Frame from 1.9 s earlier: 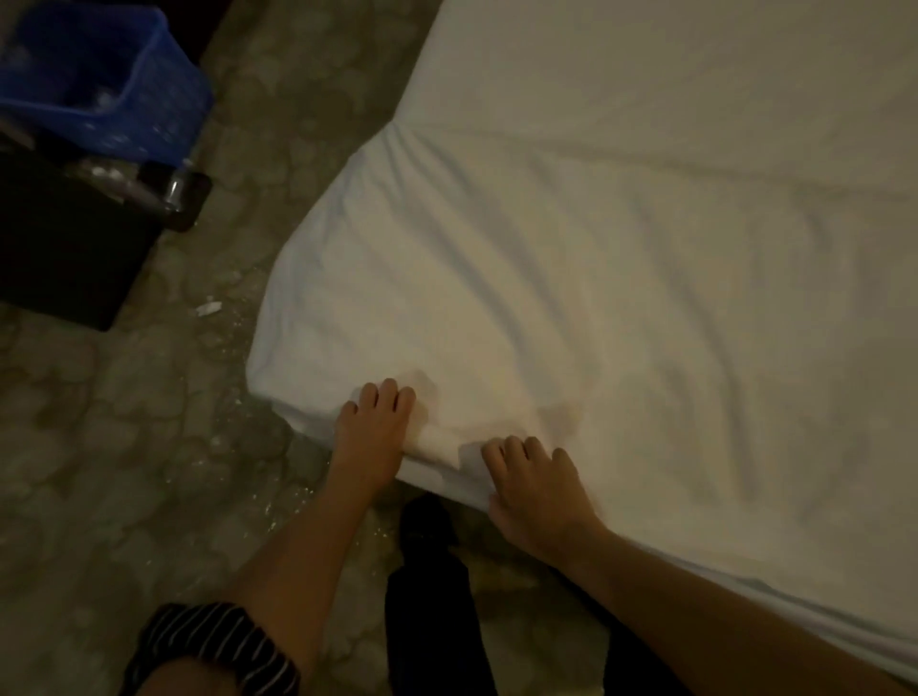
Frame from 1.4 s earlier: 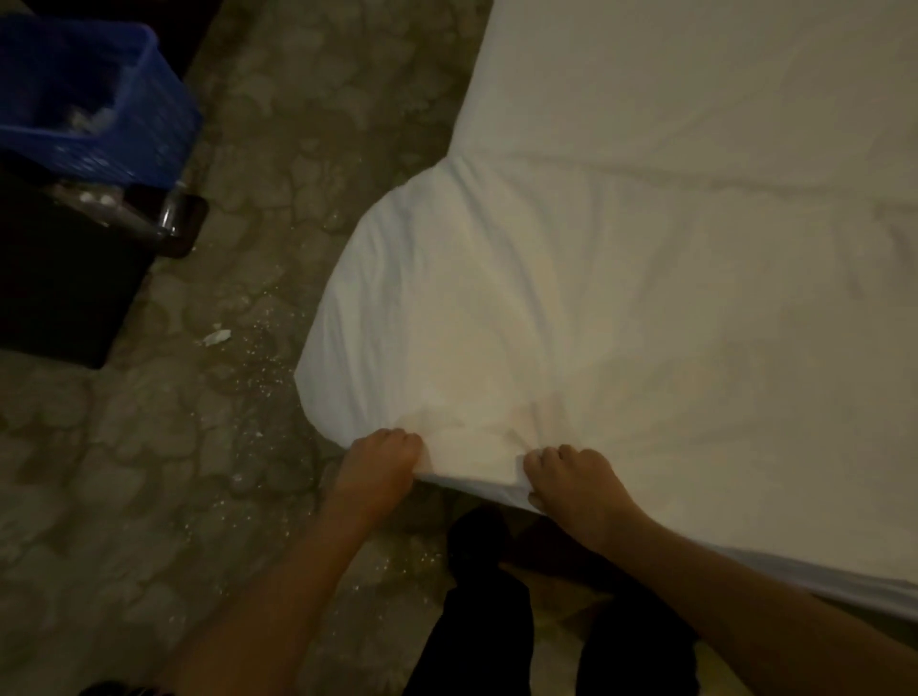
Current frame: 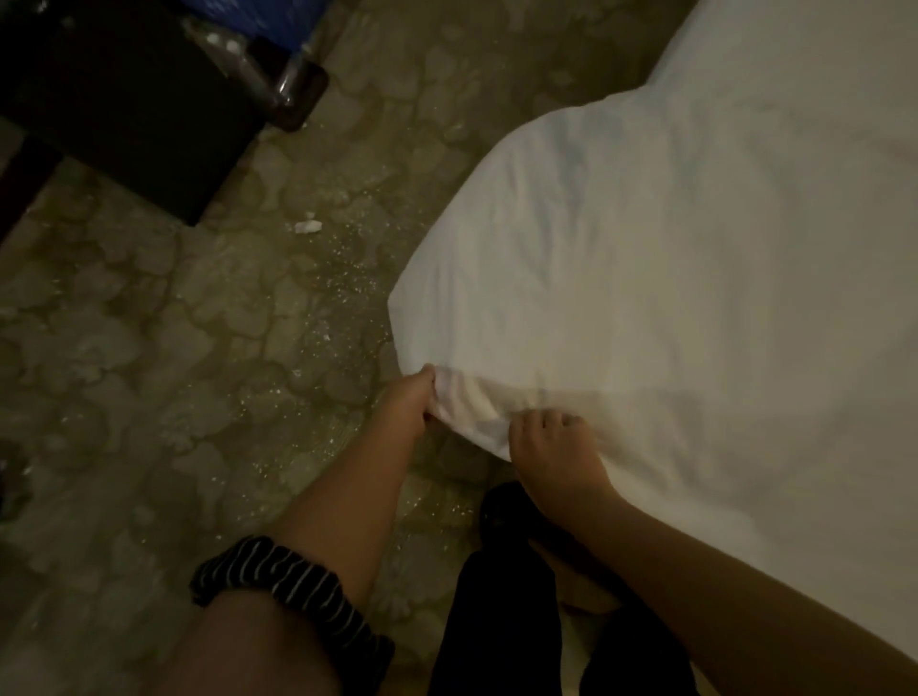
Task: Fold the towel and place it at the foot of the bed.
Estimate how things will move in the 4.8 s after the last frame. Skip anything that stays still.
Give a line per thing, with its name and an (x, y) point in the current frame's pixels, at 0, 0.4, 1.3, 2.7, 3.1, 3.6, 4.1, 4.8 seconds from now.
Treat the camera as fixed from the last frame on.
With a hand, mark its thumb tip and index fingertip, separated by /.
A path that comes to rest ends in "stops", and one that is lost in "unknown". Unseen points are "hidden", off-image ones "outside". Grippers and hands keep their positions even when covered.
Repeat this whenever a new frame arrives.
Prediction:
white folded duvet: (688, 330) (687, 326) outside stops
left hand: (428, 359)/(426, 385) (410, 369)/(403, 389) (837, 564)/(851, 485) outside outside outside outside outside
right hand: (541, 476)/(539, 446) (529, 482)/(525, 450) outside outside outside outside outside outside

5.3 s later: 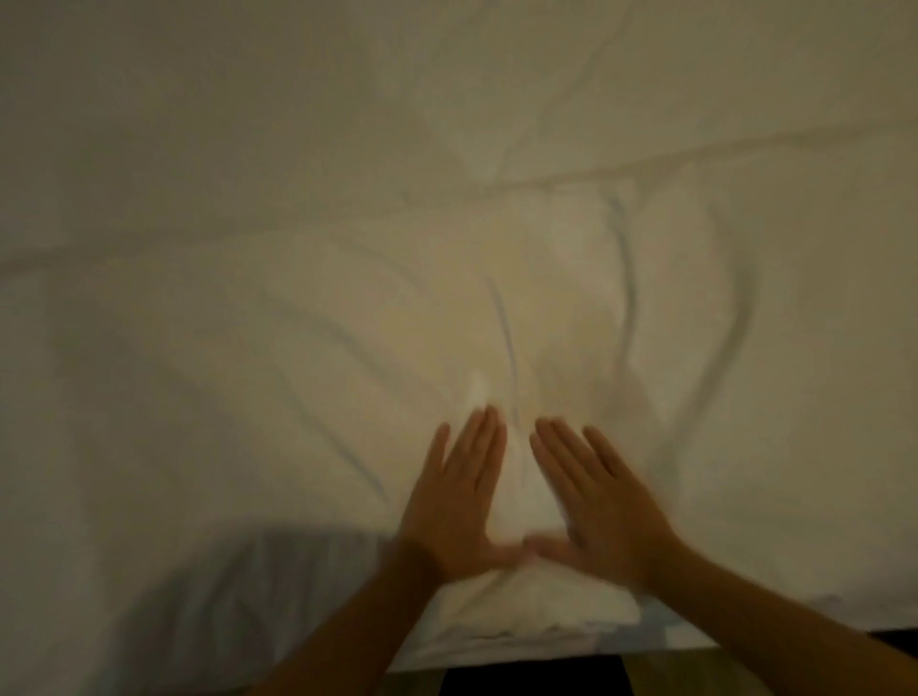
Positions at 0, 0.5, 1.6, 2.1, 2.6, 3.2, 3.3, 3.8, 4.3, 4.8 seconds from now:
left hand: (531, 541)/(494, 429) (557, 414)/(526, 321) (712, 516)/(669, 405) (794, 460)/(747, 354) (865, 234)/(801, 172) outside/(878, 387) outside/(884, 409) outside outside outside
right hand: (525, 527)/(539, 435) (587, 400)/(568, 336) (717, 500)/(707, 402) (813, 424)/(781, 347) (834, 202)/(819, 145) (917, 472)/(894, 386) outside/(912, 419) outside outside outside

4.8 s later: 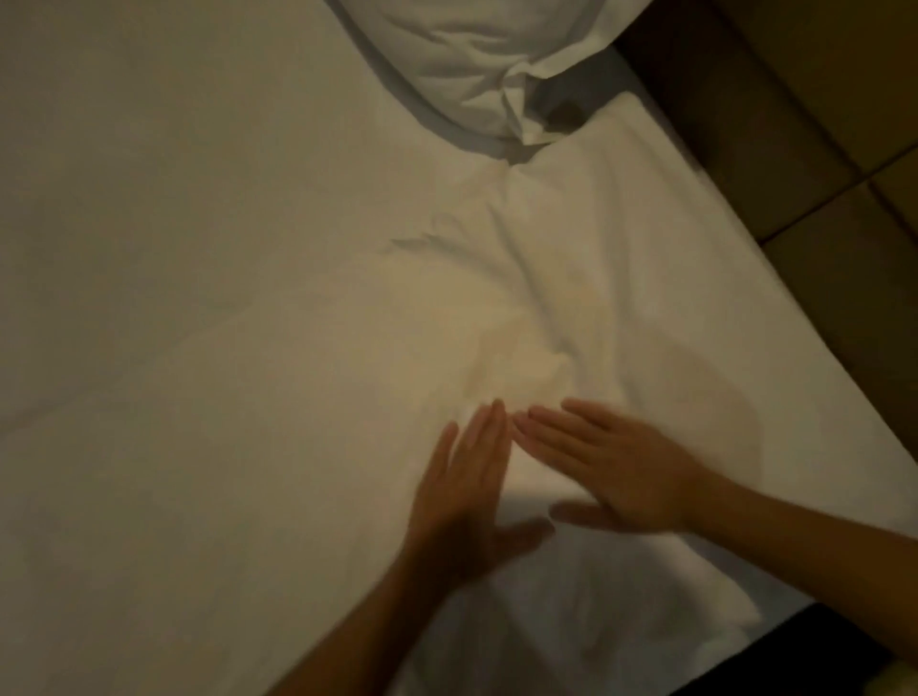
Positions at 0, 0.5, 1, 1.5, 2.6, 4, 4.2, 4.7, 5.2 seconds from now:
left hand: (554, 513)/(502, 419) (589, 308)/(534, 206) (747, 524)/(672, 397) (753, 589)/(709, 462) unknown
right hand: (547, 499)/(520, 424) (563, 288)/(548, 195) (685, 458)/(684, 353) (727, 530)/(738, 432) unknown

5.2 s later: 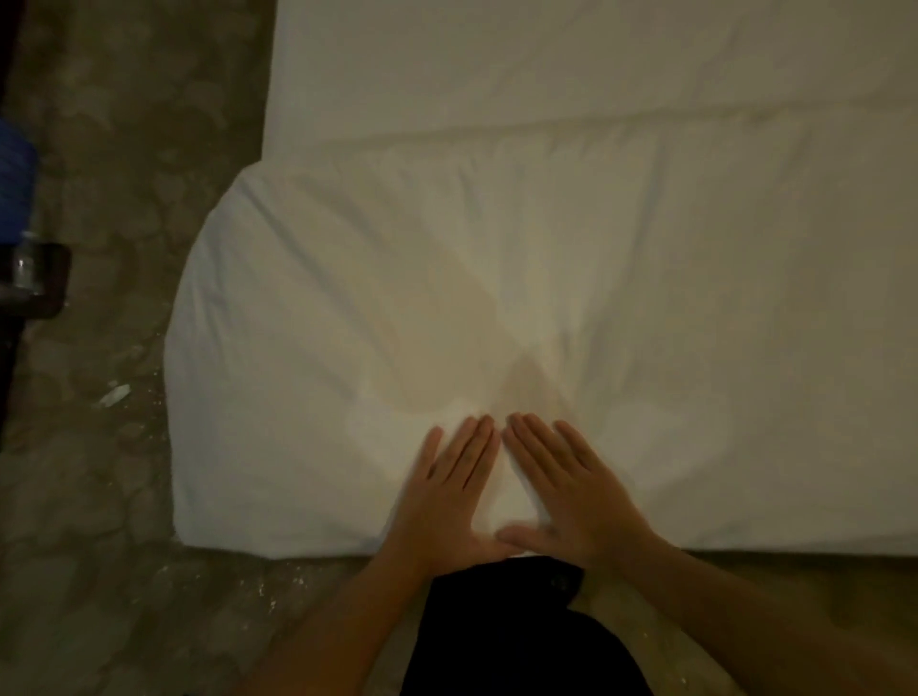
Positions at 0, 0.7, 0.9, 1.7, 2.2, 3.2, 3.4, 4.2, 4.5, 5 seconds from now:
left hand: (517, 530)/(488, 430) (617, 240)/(592, 148) (652, 263)/(619, 180) (744, 486)/(684, 381) (810, 250)/(759, 167) outside/(886, 294) outside/(893, 194) outside outside outside
right hand: (499, 520)/(514, 429) (620, 197)/(645, 121) (630, 240)/(650, 170) (743, 461)/(714, 376) (788, 231)/(789, 156) outside/(901, 292) outside outside outside outside

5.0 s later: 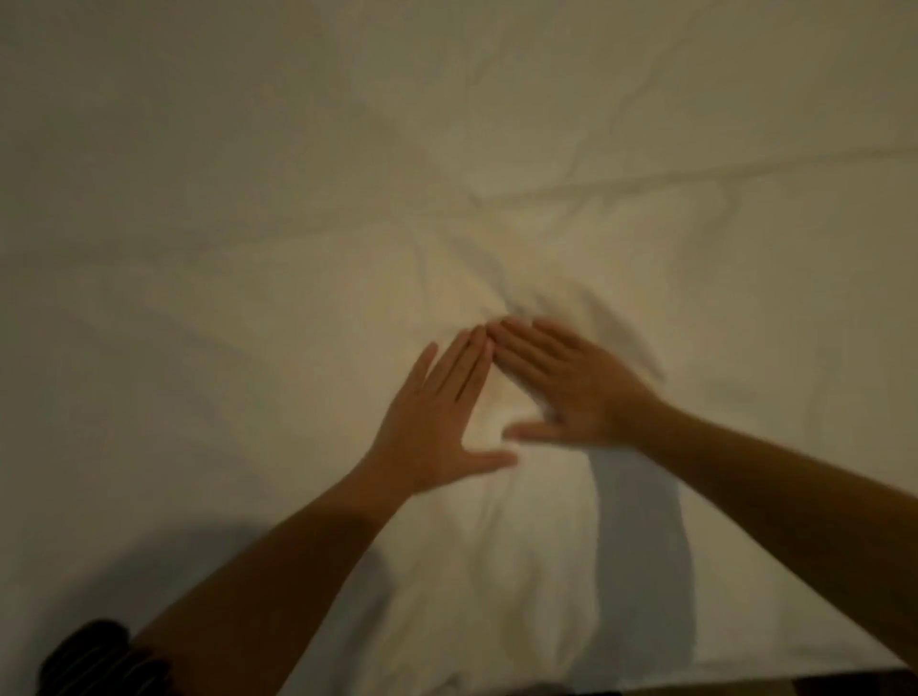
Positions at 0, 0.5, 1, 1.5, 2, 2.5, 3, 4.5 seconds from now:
left hand: (516, 444)/(479, 345) (606, 369)/(559, 286) (608, 607)/(578, 496) (403, 672)/(380, 578) outside unknown
right hand: (501, 424)/(498, 338) (570, 343)/(578, 271) (592, 591)/(603, 494) outside/(487, 566) outside outside outside outside

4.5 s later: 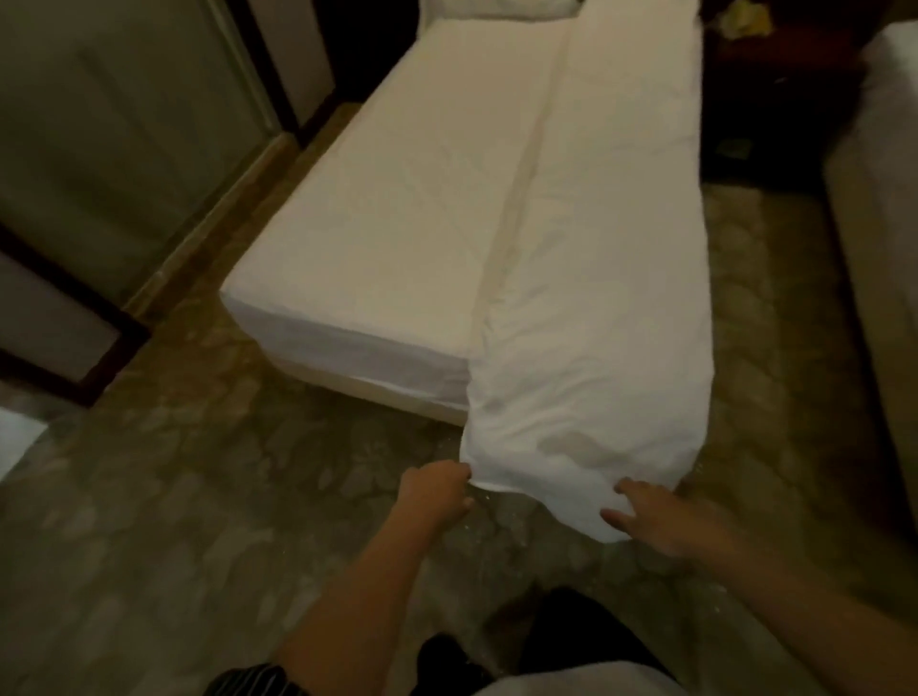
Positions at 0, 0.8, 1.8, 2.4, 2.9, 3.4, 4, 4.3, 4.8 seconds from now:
white folded duvet: (610, 251) (610, 251) (590, 386) (588, 401) (592, 382) (589, 354) (591, 370) (590, 372) (577, 369)
left hand: (478, 490)/(472, 466) (513, 472)/(503, 427) (486, 435)/(480, 426) (486, 451)/(476, 442) (509, 439)/(479, 404) (502, 428)/(484, 412) (514, 438)/(495, 421) (503, 434)/(491, 425) (503, 428)/(487, 422)
right hand: (591, 505)/(609, 482) (548, 493)/(571, 460) (639, 483)/(662, 486) (644, 504)/(658, 500) (628, 473)/(666, 456) unknown

